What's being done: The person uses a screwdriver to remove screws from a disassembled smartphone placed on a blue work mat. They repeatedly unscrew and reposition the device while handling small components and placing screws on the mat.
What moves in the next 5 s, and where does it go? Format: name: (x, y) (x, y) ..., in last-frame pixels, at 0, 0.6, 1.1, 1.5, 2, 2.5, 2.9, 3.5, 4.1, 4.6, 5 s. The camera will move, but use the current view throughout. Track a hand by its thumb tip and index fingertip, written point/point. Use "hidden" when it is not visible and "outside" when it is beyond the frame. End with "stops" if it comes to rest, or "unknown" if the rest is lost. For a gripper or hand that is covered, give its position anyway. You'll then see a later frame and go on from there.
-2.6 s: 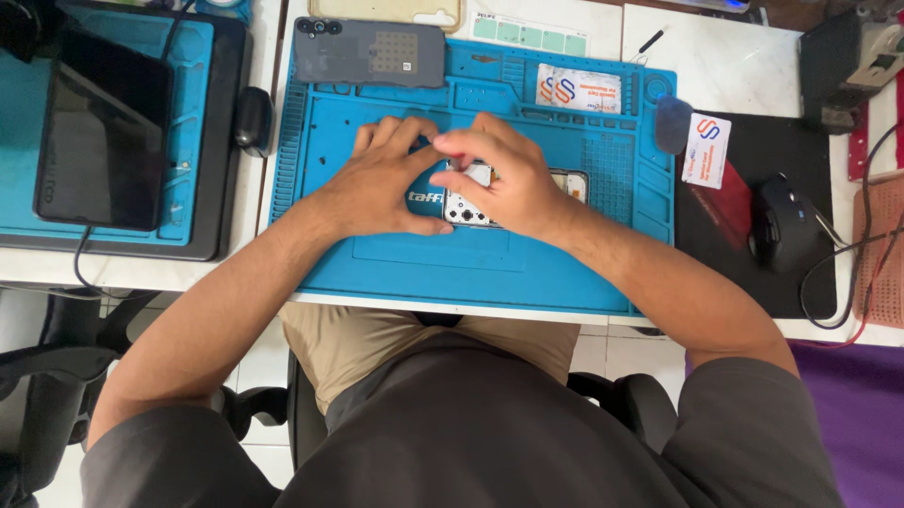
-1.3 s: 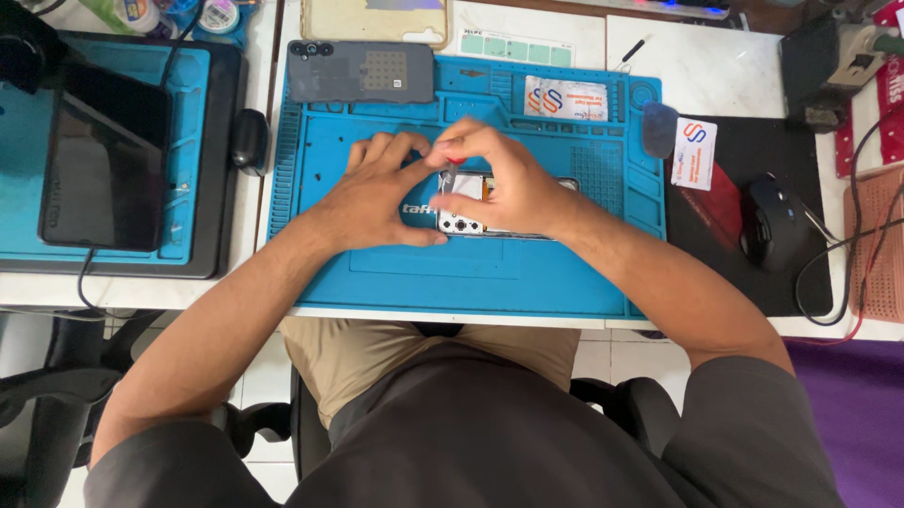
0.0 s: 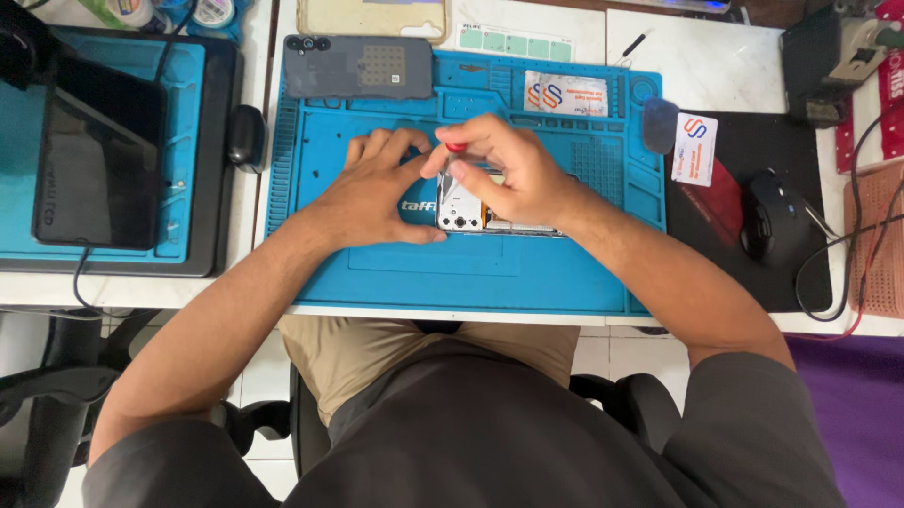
red-capped precision screwdriver: (449, 168) (451, 174) (449, 172) (449, 172) (450, 171) (445, 171) (447, 172) (450, 172) (468, 144) (611, 101) (593, 119)
left hand: (437, 245)/(438, 163) (434, 245)/(442, 163) (436, 244)/(442, 162) (436, 244)/(444, 164) (435, 245)/(442, 161) (431, 221)/(436, 202) (432, 219)/(438, 198) (430, 218)/(435, 199) (432, 210)/(436, 202) (424, 199)/(434, 191) (425, 201)/(431, 185)
right hand: (456, 175)/(449, 145) (444, 181)/(448, 152) (440, 177)/(440, 152) (440, 180)/(451, 157) (441, 181)/(445, 152) (451, 173)/(440, 151) (457, 173)/(447, 154) (443, 177)/(444, 146) (461, 148)/(469, 105) (605, 85)/(616, 42) (593, 95)/(600, 54)

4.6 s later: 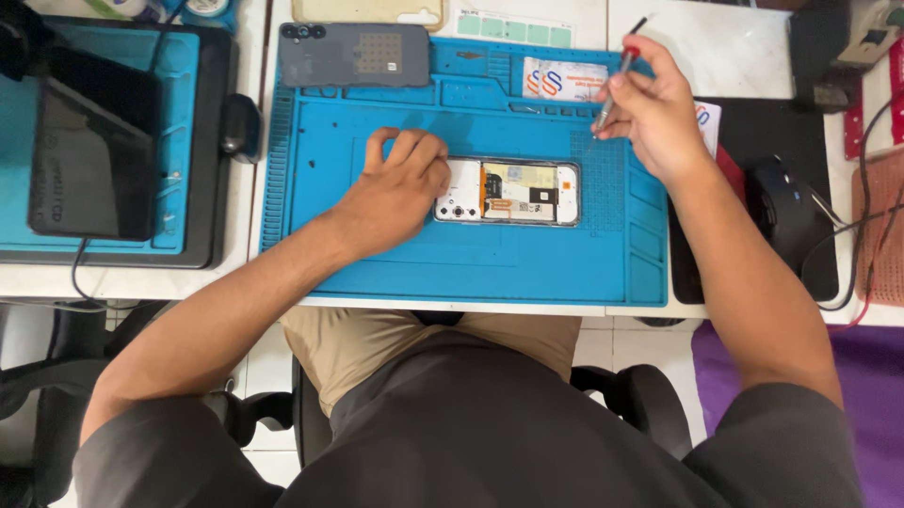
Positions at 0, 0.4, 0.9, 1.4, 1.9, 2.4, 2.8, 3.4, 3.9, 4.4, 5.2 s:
red-capped precision screwdriver: (614, 89) (596, 107) (595, 109) (597, 109) (593, 107) (544, 122) (462, 160) (460, 181) (458, 197) stops
left hand: (424, 190)/(435, 182) (425, 193)/(431, 176) (426, 193)/(437, 179) (416, 198)/(428, 183) (427, 112)/(452, 96) (444, 185)/(460, 105) (437, 234)/(440, 154) stops
right hand: (608, 72)/(619, 28) (596, 82)/(603, 40) (593, 87)/(603, 43) (595, 87)/(603, 44) (591, 84)/(601, 40) (535, 139)/(567, 53) (458, 185)/(457, 108) (450, 212)/(450, 152) (454, 220)/(453, 192) (447, 222)/(451, 182) (453, 211)/(459, 190)

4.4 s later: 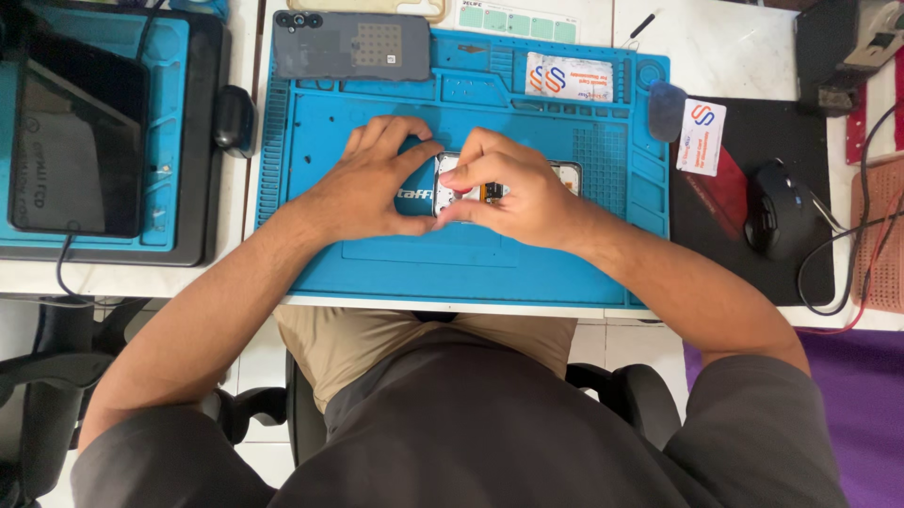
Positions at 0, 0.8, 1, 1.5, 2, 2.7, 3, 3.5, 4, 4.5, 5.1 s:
left hand: (430, 230)/(440, 153) (428, 232)/(438, 154) (430, 231)/(439, 156) (428, 231)/(438, 153) (428, 232)/(437, 155) (429, 231)/(439, 153) (429, 230)/(439, 152) (428, 229)/(440, 154) (427, 229)/(441, 145) (443, 233)/(452, 213) (442, 226)/(440, 204)
right hand: (445, 219)/(450, 178) (451, 208)/(458, 187) (456, 218)/(456, 189) (455, 196)/(456, 188) (455, 210)/(460, 189) (452, 204)/(462, 179) (451, 211)/(461, 177) (447, 212)/(454, 178) (449, 203)/(449, 180) (452, 211)/(451, 179) (440, 209)/(433, 170)

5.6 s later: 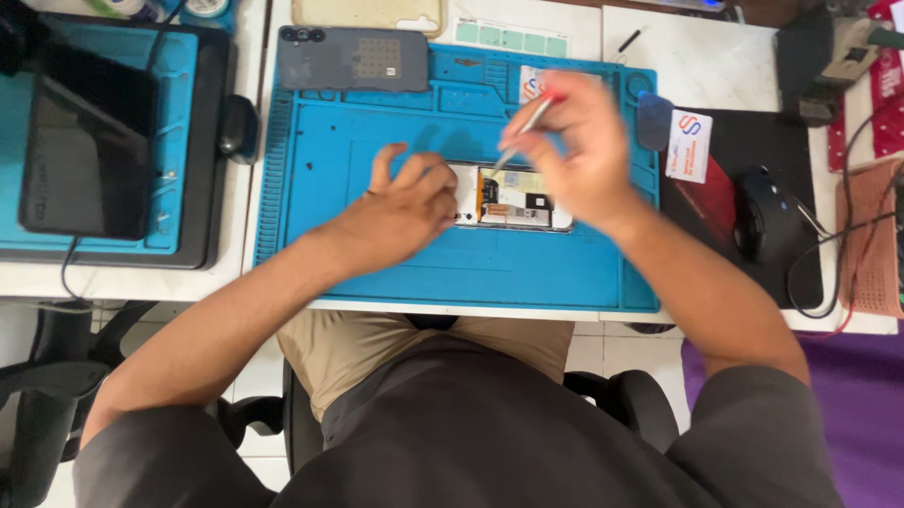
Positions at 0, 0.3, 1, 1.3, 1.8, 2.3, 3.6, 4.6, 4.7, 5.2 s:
red-capped precision screwdriver: (524, 131) (566, 122) (502, 174) (493, 180) (482, 201) (480, 213) (479, 206) (485, 204) stops
left hand: (446, 229)/(447, 209) (428, 223)/(442, 202) (429, 139)/(434, 125) (456, 95)/(463, 76) (467, 104)/(480, 86) (432, 235)/(457, 161) (443, 242)/(469, 183) (448, 240)/(472, 186) (446, 241)/(471, 190) (450, 242)/(478, 192)
right hand: (516, 136)/(546, 76) (559, 98)/(554, 52) (497, 182)/(513, 123) (490, 187)/(500, 132) (472, 208)/(476, 176) (471, 247)/(483, 206) (482, 212)/(483, 197) (480, 228)/(486, 196) (478, 214)/(483, 192) (488, 221)/(481, 190)

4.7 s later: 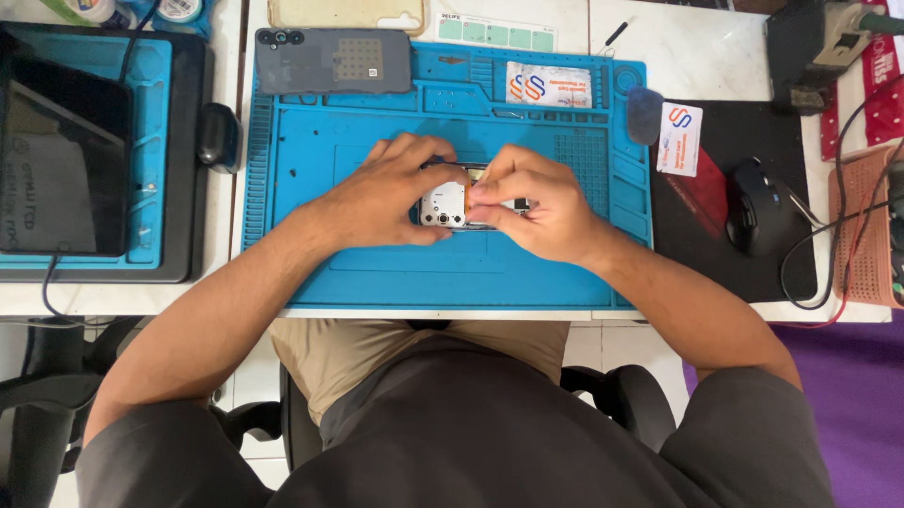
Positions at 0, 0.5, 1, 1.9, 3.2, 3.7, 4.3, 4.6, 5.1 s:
red-capped precision screwdriver: (473, 203) (477, 200) (477, 205) (478, 207) (476, 204) (472, 203) (565, 123) (543, 115) (511, 143)
left hand: (438, 240)/(462, 188) (442, 242)/(468, 191) (445, 244)/(468, 209) (456, 240)/(469, 222) (454, 240)/(465, 218) (455, 239)/(467, 216) (463, 230)/(460, 219) (429, 155)/(436, 144) (439, 108)/(453, 85)
right hand: (468, 214)/(472, 192) (479, 220)/(470, 189) (476, 228)/(478, 196) (482, 215)/(475, 198) (474, 224)/(475, 198) (463, 220)/(465, 195) (565, 124)/(603, 57) (541, 93)/(546, 54) (501, 152)/(537, 69)

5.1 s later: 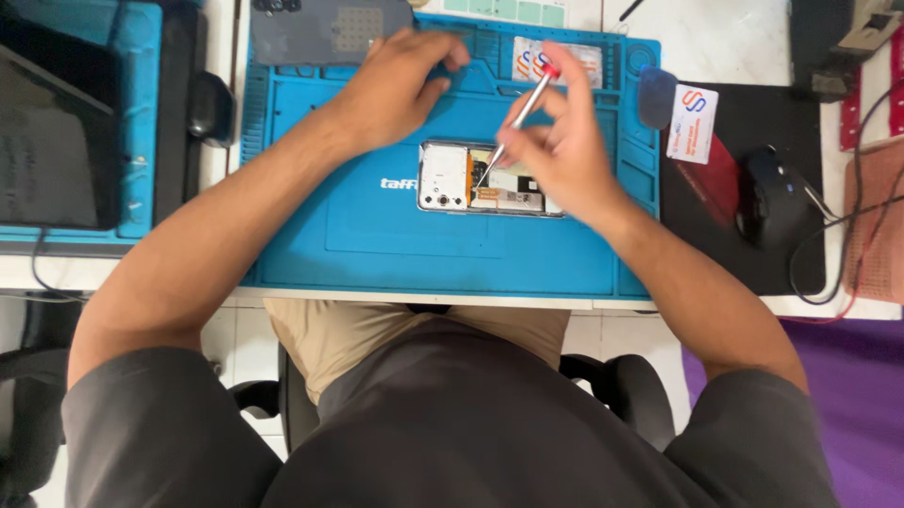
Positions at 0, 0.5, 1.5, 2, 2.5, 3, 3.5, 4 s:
red-capped precision screwdriver: (516, 124) (442, 141) (411, 192) (420, 191) (420, 190) (409, 195) (418, 195) (416, 182)
left hand: (442, 86)/(457, 62) (419, 224)/(449, 120) (419, 225)/(444, 132) (417, 225)/(445, 140) (416, 224)/(442, 141) (413, 222)/(440, 139) (414, 222)/(442, 145) (414, 220)/(440, 165)
right hand: (505, 134)/(546, 47) (432, 166)/(438, 84) (421, 200)/(394, 187) (417, 205)/(409, 177) (419, 201)/(412, 180) (424, 197)/(404, 184) (418, 210)/(406, 184) (426, 191)/(408, 172)

